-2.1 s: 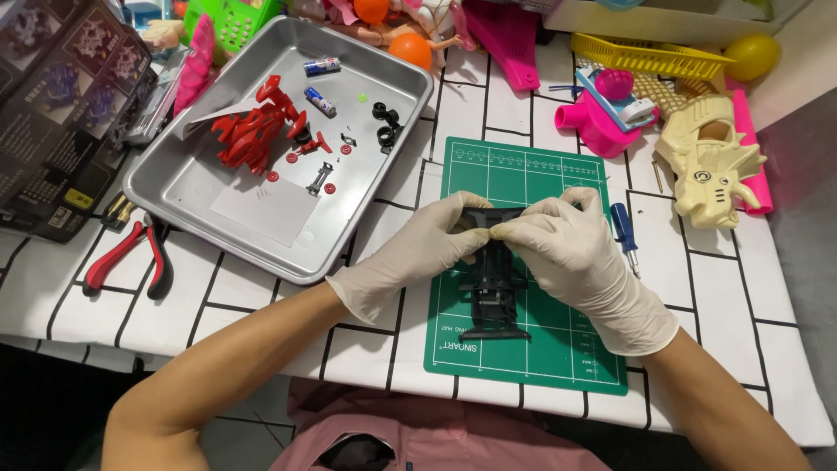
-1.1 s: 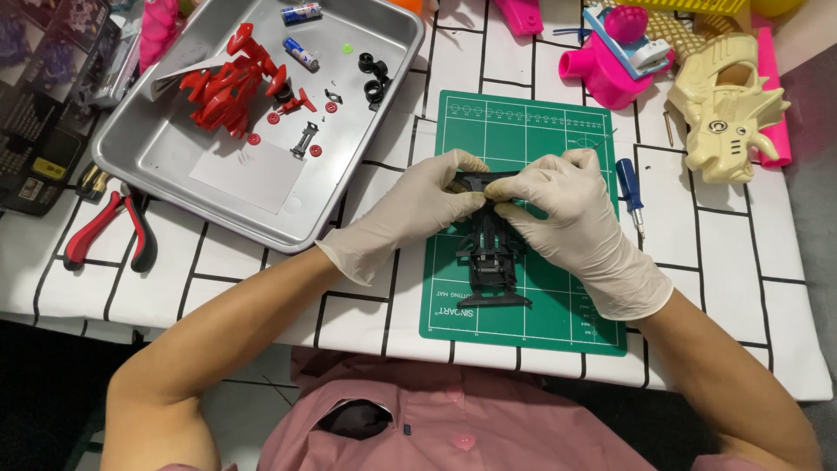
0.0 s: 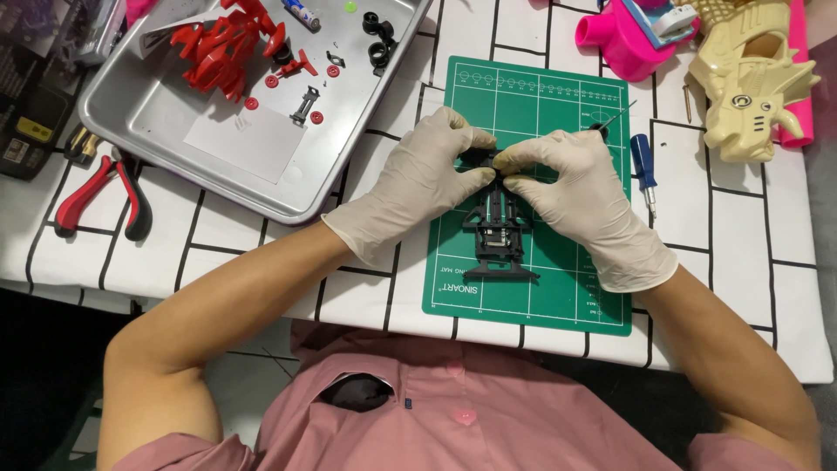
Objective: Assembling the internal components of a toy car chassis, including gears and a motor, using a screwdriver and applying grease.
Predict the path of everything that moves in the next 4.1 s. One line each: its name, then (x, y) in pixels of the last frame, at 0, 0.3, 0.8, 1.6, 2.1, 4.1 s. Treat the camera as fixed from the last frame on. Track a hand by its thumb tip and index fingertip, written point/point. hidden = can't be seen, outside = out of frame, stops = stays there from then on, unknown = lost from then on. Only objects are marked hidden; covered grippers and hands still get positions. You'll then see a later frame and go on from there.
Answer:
left hand: (487, 176)/(492, 144) (486, 154)/(490, 120) (284, 45)/(307, 37) (327, 80)/(355, 43) (327, 100)/(344, 103) (242, 79)/(228, 85)
right hand: (501, 180)/(499, 163) (517, 164)/(512, 153) (549, 133)/(537, 138) (550, 133)/(537, 139) (542, 131)/(532, 141) (658, 70)/(645, 74)

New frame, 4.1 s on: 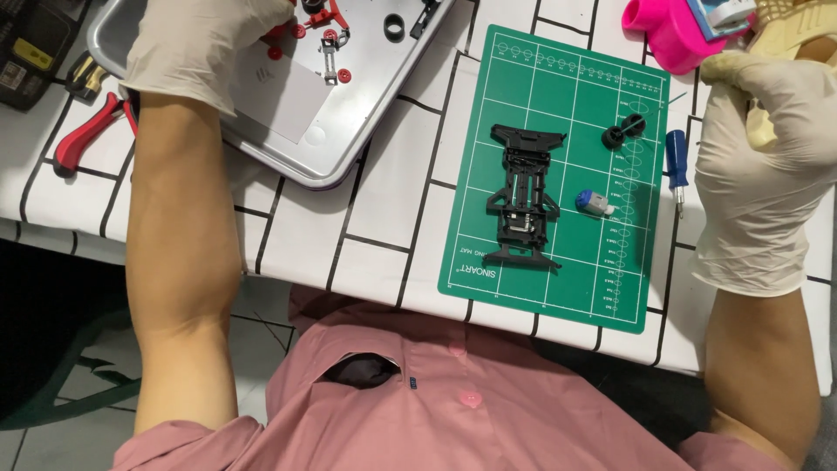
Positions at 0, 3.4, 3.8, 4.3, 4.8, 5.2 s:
small black plastic cover plate: (424, 20) (424, 20) (424, 20) (427, 11) outside (552, 137)
left hand: (267, 25)/(252, 30) (360, 4)/(329, 15) (413, 50)/(411, 53) (382, 38)/(404, 34) (447, 8)/outside (525, 131)/(555, 122)
right hand: (731, 62)/(717, 66) (696, 72)/(687, 74) (703, 70)/(688, 76) (703, 72)/(687, 77) (675, 85)/(655, 86) (573, 135)/(601, 121)

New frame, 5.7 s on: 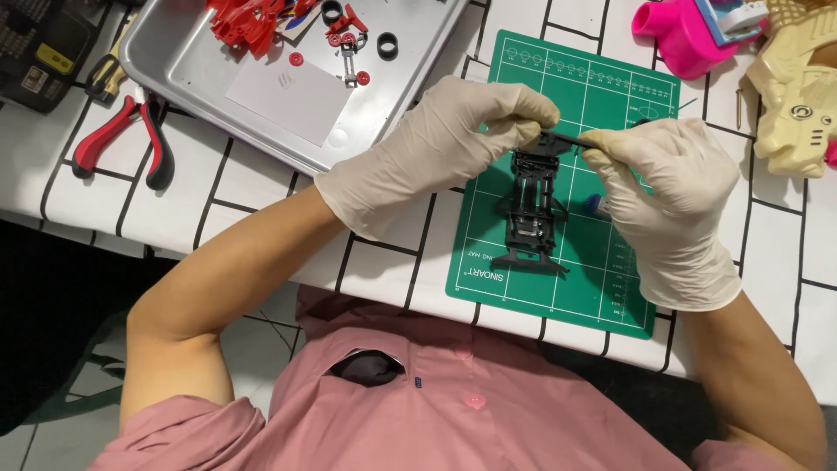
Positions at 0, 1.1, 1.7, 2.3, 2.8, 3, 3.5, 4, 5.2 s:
small black plastic cover plate: (565, 140) (550, 147) (550, 147) (546, 146) stops
left hand: (539, 129)/(554, 122) (534, 148)/(528, 141) (531, 152)/(528, 141) (522, 148)/(524, 143) (521, 149)/(521, 149) (520, 151)/(521, 148) (519, 153)/(525, 147) (519, 156)/(525, 150) (524, 151)/(520, 143)
right hand: (589, 139)/(590, 138) (568, 155)/(568, 149) (562, 156)/(563, 152) (559, 155)/(559, 157) (561, 153)/(557, 156) (563, 152)/(558, 157) (560, 153)/(557, 156) stops

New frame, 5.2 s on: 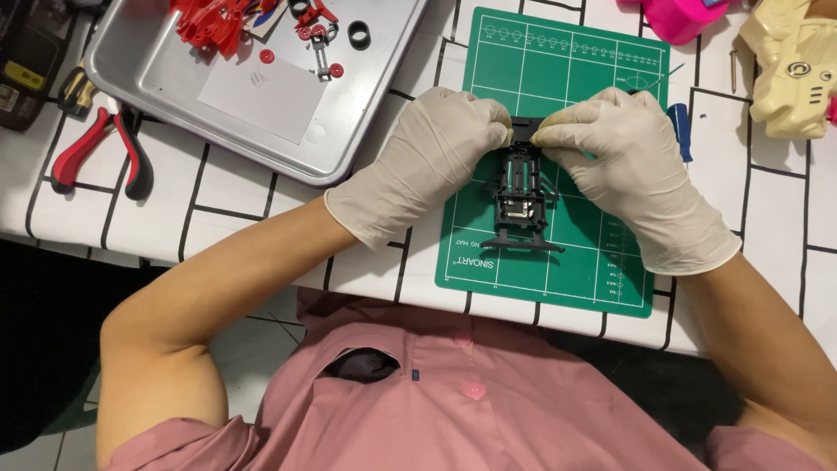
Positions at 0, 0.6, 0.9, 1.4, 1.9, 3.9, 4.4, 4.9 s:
left hand: (507, 136)/(503, 128) (506, 139)/(497, 95) (516, 147)/(509, 112) (515, 146)/(510, 115) (513, 152)/(507, 119) unknown
right hand: (545, 142)/(537, 139) (547, 149)/(536, 143) (541, 158)/(546, 130) (532, 153)/(537, 134) (533, 159)/(534, 137) (678, 74)/(657, 51) (682, 60)/(678, 42) (705, 61)/(701, 39)

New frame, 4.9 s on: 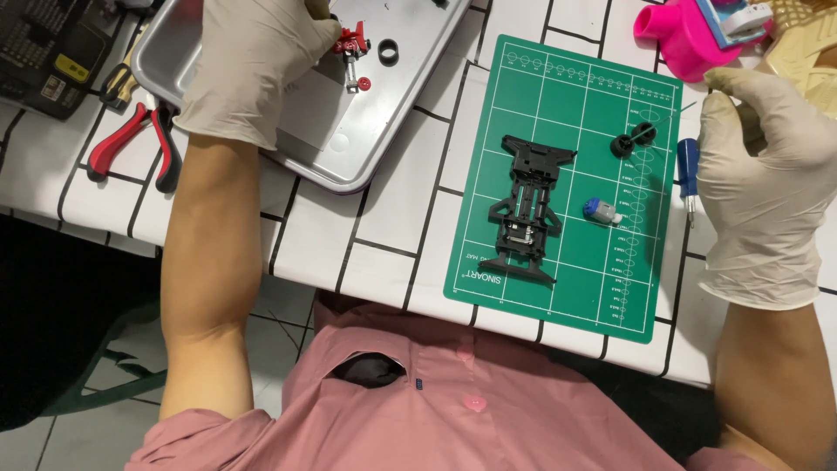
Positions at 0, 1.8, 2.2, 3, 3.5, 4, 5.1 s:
small motor with blue end cap: (602, 212) (602, 212) (602, 212) (603, 207) (602, 207) (570, 209) (522, 227)
left hand: (320, 29)/(316, 31) (468, 4)/(468, 11) (541, 173)/(536, 179) (526, 146)/(524, 159) (464, 135)/(497, 152) (494, 135)/(477, 157) (490, 166)/(479, 164)
right hand: (722, 95)/(718, 74) (717, 94)/(714, 65) (651, 123)/(670, 92) (609, 216)/(615, 185) (608, 221)/(610, 198) (579, 227)/(584, 203) (525, 233)/(525, 221)

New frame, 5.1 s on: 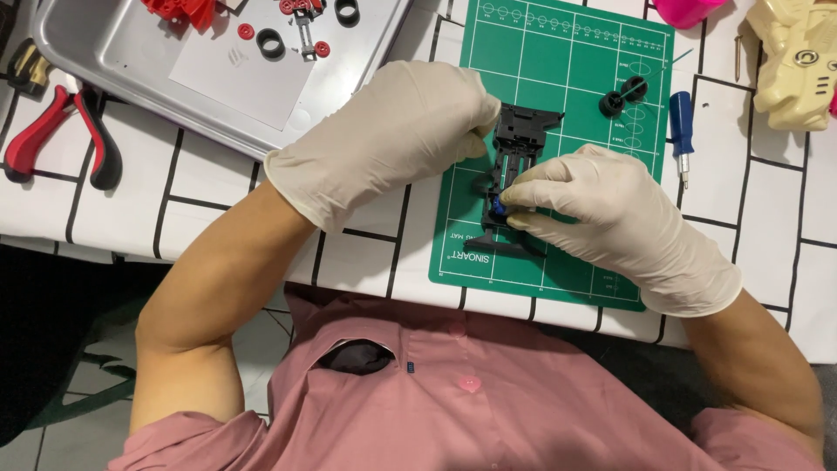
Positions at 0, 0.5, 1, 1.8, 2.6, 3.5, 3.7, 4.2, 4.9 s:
left hand: (468, 140)/(456, 139) (501, 200)/(498, 196) (501, 197)/(497, 197) (492, 194)/(468, 197) (501, 196)/(506, 194) (516, 211)/(498, 187) (519, 213)/(505, 157) (500, 210)/(505, 199) (502, 197)/(498, 197)
right hand: (509, 213)/(509, 200) (505, 215)/(523, 201) (516, 216)/(520, 201) (516, 195)/(525, 206) (521, 203)/(523, 193) (527, 201)/(523, 194) (537, 191)/(535, 175) (515, 212)/(518, 199) (513, 213)/(528, 211)

